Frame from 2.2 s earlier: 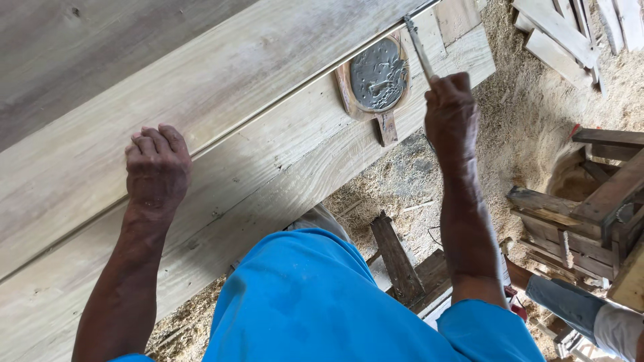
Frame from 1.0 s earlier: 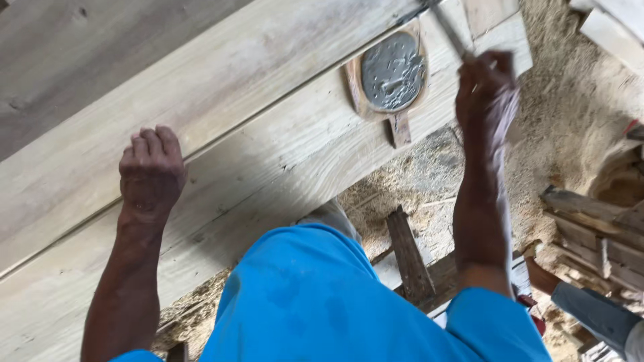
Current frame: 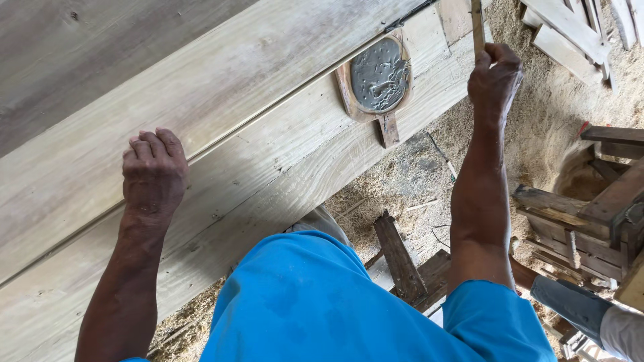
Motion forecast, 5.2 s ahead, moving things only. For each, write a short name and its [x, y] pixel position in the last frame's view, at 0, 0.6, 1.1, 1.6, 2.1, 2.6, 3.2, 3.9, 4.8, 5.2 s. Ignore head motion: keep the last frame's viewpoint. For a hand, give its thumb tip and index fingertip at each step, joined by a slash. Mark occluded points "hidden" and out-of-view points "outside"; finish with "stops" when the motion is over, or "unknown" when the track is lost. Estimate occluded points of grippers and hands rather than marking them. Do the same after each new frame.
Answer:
thin wooden spreader stick: [479, 42] [400, 101] [376, 107] [394, 107] [387, 85] [414, 74] [357, 105] [406, 92] [414, 135] [397, 143]
long pale wooden plank: [201, 96] [197, 99] [192, 103] [192, 99] [193, 103] [196, 98] [197, 100] [195, 98] [120, 78] [60, 106]
left hand: [168, 147]/[159, 129] [171, 149]/[162, 130] [170, 149]/[162, 132] [168, 150]/[161, 132] [170, 148]/[163, 131] [171, 150]/[163, 131] [170, 155]/[161, 136] [170, 150]/[161, 130] [100, 119]/[62, 106] [2, 177]/outside
right hand: [485, 53]/[480, 55] [400, 117]/[401, 115] [383, 118]/[385, 114] [404, 115]/[399, 117] [398, 89]/[393, 98] [429, 78]/[425, 88] [385, 109]/[384, 113] [412, 103]/[409, 108] [387, 144]/[411, 134] [372, 158]/[383, 164]

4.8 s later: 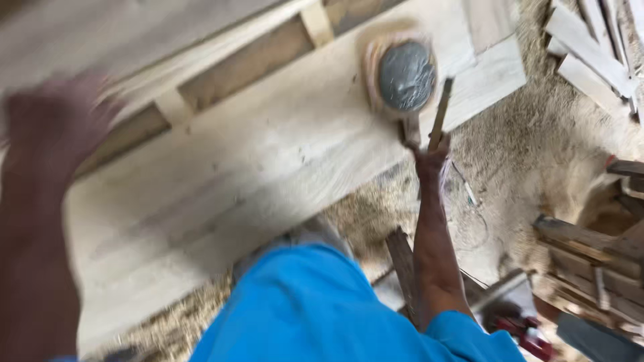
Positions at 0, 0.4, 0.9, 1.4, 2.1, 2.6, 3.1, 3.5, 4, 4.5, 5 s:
thin wooden spreader stick: [437, 131] [419, 138] [304, 215] [369, 126] [277, 208] [274, 215] [264, 231] [337, 154] [360, 125] [355, 148] [408, 91]
wooden paddle with grey glue: [404, 76] [396, 82] [249, 166] [242, 169] stops
long pale wooden plank: [171, 45] [113, 75] [69, 104] [112, 101] [22, 160] [28, 205] [53, 206] [93, 183] [109, 171] [104, 179] [108, 174]
left hand: [149, 81]/[119, 67] [57, 132]/[17, 119] outside [17, 174]/outside outside [52, 250]/[15, 231] [33, 251]/[25, 239] [37, 252]/[25, 236] [38, 257]/[28, 235] [42, 255]/[30, 235] [37, 254]/[27, 234]
right hand: [409, 139]/[433, 130] [392, 153]/[403, 159] [297, 219]/[308, 219] [370, 124]/[370, 128] [281, 209]/[282, 202] [271, 226]/[274, 216] [267, 223]/[261, 215] [342, 143]/[336, 136] [363, 119]/[363, 111] [353, 148]/[355, 141] [417, 100]/[417, 96]

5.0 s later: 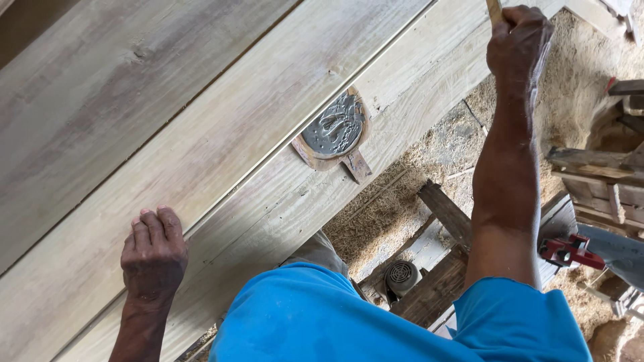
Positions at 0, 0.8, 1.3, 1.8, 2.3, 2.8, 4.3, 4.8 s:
thin wooden spreader stick: [496, 16] [414, 101] [463, 25] [395, 58] [475, 38] [487, 25] [407, 110] [453, 24]
long pale wooden plank: [216, 141] [202, 153] [218, 147] [222, 124] [223, 128] [223, 138] [213, 147] [208, 138]
left hand: [169, 227]/[159, 208] [166, 225]/[159, 210] [180, 226]/[160, 205] [174, 228]/[159, 209] [181, 225]/[160, 211] [187, 227]/[161, 211] [168, 220]/[157, 205] [180, 225]/[158, 205]
right hand: [507, 24]/[506, 19] [415, 109]/[415, 103] [464, 29]/[466, 21] [422, 29]/[411, 24] [473, 37]/[470, 27] [493, 31]/[492, 29] [414, 110]/[409, 109] [456, 34]/[457, 29]

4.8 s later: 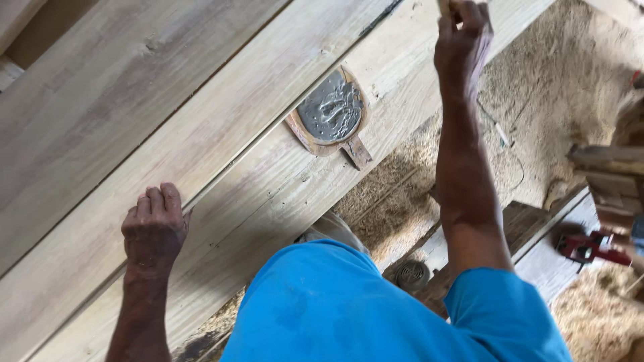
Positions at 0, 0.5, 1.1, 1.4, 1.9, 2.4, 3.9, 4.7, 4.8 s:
thin wooden spreader stick: [446, 12] [453, 43] [386, 112] [436, 59] [437, 39] [424, 61] [351, 165] [373, 109] [372, 105]
long pale wooden plank: [211, 123] [216, 125] [216, 124] [214, 100] [206, 91] [206, 85] [153, 173] stops
left hand: [184, 205]/[163, 183] [188, 208]/[163, 184] [180, 200]/[157, 184] [163, 188]/[138, 169] [145, 173]/[121, 165] [140, 174]/[121, 168] [136, 245]/[103, 233] stops
right hand: [449, 22]/[449, 16] [457, 54]/[457, 57] [398, 116]/[396, 110] [440, 61]/[441, 53] [434, 53]/[428, 51] [430, 73]/[428, 70] [351, 168]/[348, 157] [374, 110]/[372, 101] [374, 108]/[374, 99]

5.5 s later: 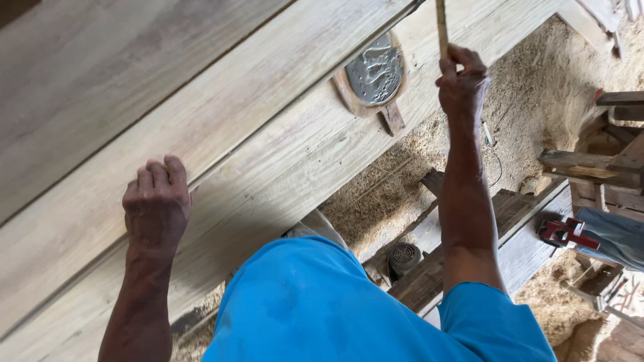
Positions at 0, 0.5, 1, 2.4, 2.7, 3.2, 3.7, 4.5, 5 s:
thin wooden spreader stick: [444, 50] [406, 84] [410, 94] [428, 77] [464, 61] [415, 77] [377, 120] [387, 47] [376, 112]
long pale wooden plank: [219, 106] [220, 110] [217, 111] [220, 114] [219, 109] [214, 115] [210, 117] stops
left hand: [189, 189]/[167, 158] [186, 184]/[169, 158] [185, 187]/[169, 162] [186, 180]/[176, 161] [185, 187]/[170, 161] [182, 183]/[168, 160] [178, 177]/[169, 158] [177, 182]/[168, 161] [175, 176]/[170, 157]
right hand: [444, 57]/[443, 47] [405, 98]/[407, 84] [408, 107]/[408, 91] [434, 73]/[430, 70] [465, 61]/[461, 58] [422, 91]/[427, 83] [380, 136]/[379, 122] [390, 64]/[387, 57] [381, 116]/[377, 115]

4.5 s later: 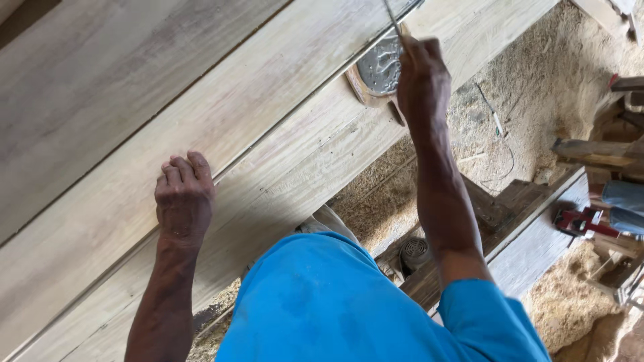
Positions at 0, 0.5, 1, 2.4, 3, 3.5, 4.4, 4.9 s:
thin wooden spreader stick: [402, 40] [390, 105] [375, 108] [493, 21] outside [406, 73] [422, 52] [443, 94]
long pale wooden plank: [225, 109] [226, 112] [229, 109] [221, 102] [219, 106] [212, 116] [216, 114] [203, 98]
left hand: [196, 173]/[188, 152] [194, 167]/[189, 148] [194, 167]/[188, 148] [205, 173]/[179, 145] [205, 176]/[181, 144] [198, 164]/[182, 142] [193, 167]/[186, 145] [189, 147]/[159, 138]
right hand: [405, 57]/[402, 51] [395, 109]/[391, 109] [386, 111]/[388, 108] [501, 20]/[499, 20] outside [410, 91]/[412, 81] [426, 58]/[426, 58] [418, 105]/[434, 98]

